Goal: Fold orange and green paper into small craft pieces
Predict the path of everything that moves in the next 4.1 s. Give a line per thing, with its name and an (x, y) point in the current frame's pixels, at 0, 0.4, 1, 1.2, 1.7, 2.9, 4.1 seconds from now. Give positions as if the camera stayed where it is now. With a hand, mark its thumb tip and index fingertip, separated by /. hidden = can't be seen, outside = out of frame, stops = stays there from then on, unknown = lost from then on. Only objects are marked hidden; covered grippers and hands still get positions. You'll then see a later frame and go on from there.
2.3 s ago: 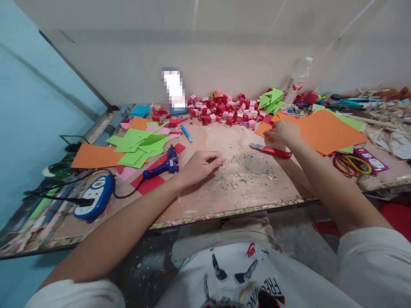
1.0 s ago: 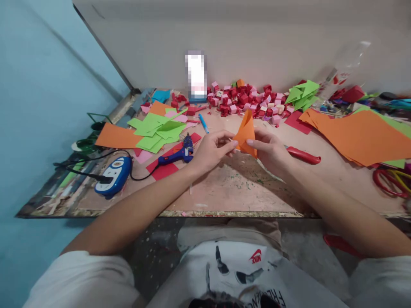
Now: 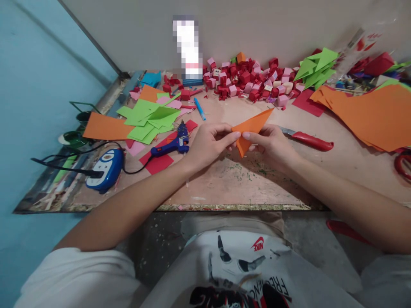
small orange paper square: (249, 129) (250, 129) (248, 134) (248, 135) (245, 137) (245, 137) (235, 116)
left hand: (248, 134)/(236, 146) (245, 133)/(237, 146) (240, 137)/(227, 148) (239, 135)/(227, 148) (238, 132)/(226, 147) (242, 130)/(226, 147) (229, 111)/(216, 134)
right hand: (238, 133)/(238, 134) (239, 134)/(239, 132) (235, 141)/(237, 139) (235, 141)/(236, 140) (246, 122)/(245, 138) (247, 122)/(244, 138) (235, 141)/(234, 149)

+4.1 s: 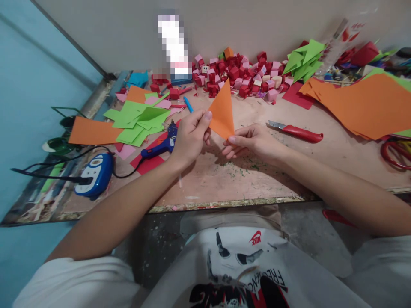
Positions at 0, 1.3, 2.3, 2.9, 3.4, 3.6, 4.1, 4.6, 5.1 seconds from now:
small orange paper square: (222, 113) (213, 108) (231, 127) (235, 135) (236, 141) (236, 141) (230, 131) (224, 128) (225, 132)
left hand: (216, 108)/(205, 132) (207, 103)/(196, 125) (225, 121)/(214, 139) (233, 128)/(217, 144) (235, 134)/(219, 147) (236, 134)/(219, 149) (229, 123)/(217, 142) (236, 131)/(217, 144) (239, 139)/(222, 148)
right hand: (224, 138)/(225, 146) (223, 139)/(227, 144) (229, 130)/(232, 143) (235, 118)/(234, 137) (237, 113)/(237, 132) (241, 108)/(240, 132) (231, 120)/(236, 128) (225, 155)/(217, 130) (223, 155)/(221, 136)

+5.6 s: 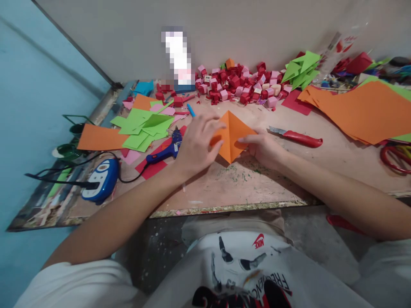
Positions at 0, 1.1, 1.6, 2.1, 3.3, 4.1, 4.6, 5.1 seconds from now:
small orange paper square: (231, 137) (232, 127) (233, 133) (236, 134) (236, 136) (233, 151) (233, 153) (232, 155)
left hand: (219, 141)/(224, 130) (229, 139)/(229, 138) (230, 137)/(224, 134) (232, 139)/(224, 149) (233, 138)/(226, 151) (230, 144)/(222, 153) stops
right hand: (236, 143)/(232, 134) (229, 145)/(225, 134) (231, 140)/(228, 135) (229, 141)/(229, 141) (230, 141)/(229, 141) (224, 153)/(228, 156) (226, 144)/(232, 156) (229, 139)/(234, 155)

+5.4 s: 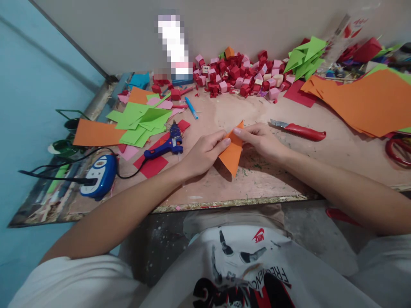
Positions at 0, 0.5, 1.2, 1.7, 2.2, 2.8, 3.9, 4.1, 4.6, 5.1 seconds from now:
small orange paper square: (232, 151) (233, 152) (234, 153) (228, 138) (225, 135) (220, 125) (212, 121) (211, 121) (227, 140) (230, 144)
left hand: (233, 140)/(222, 151) (234, 142)/(222, 152) (235, 144)/(224, 155) (225, 131)/(216, 144) (224, 128)/(213, 141) (219, 119)/(210, 136) (208, 111)/(201, 127) (208, 110)/(200, 127) (229, 129)/(218, 140) (233, 134)/(222, 145)
right hand: (229, 128)/(234, 147) (231, 124)/(237, 144) (237, 117)/(238, 141) (224, 139)/(235, 156) (221, 147)/(232, 159) (220, 150)/(226, 159) (224, 148)/(231, 154) (225, 148)/(232, 155) (222, 143)/(236, 155) (223, 138)/(232, 152)

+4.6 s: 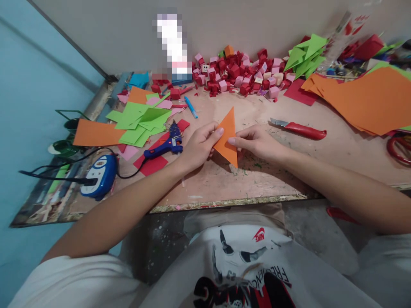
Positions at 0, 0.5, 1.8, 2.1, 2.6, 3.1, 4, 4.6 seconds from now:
small orange paper square: (227, 139) (230, 143) (232, 153) (233, 154) (233, 155) (234, 156) (234, 155) (231, 148)
left hand: (228, 128)/(218, 140) (232, 133)/(221, 144) (233, 139)/(225, 150) (233, 140)/(222, 151) (233, 141)/(223, 152) (233, 140)/(222, 151) (233, 141)/(223, 152) (230, 135)/(222, 148)
right hand: (221, 143)/(236, 154) (223, 137)/(232, 151) (225, 135)/(236, 146) (228, 132)/(237, 142) (227, 132)/(238, 140) (228, 132)/(238, 139) (235, 126)/(238, 132) (226, 132)/(238, 145)

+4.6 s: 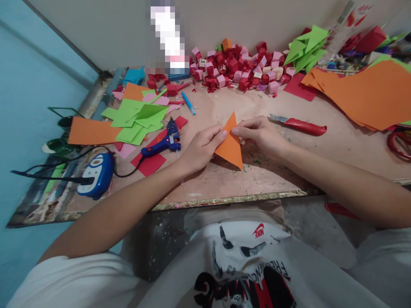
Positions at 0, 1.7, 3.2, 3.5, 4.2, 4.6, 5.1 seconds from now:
small orange paper square: (231, 145) (209, 131) (219, 122) (226, 124) (227, 125) (224, 131) (227, 139)
right hand: (225, 128)/(238, 142) (223, 137)/(234, 147) (231, 127)/(231, 130) (234, 130)/(233, 127) (237, 132)/(233, 123) (242, 131)/(234, 122) (224, 132)/(235, 133)

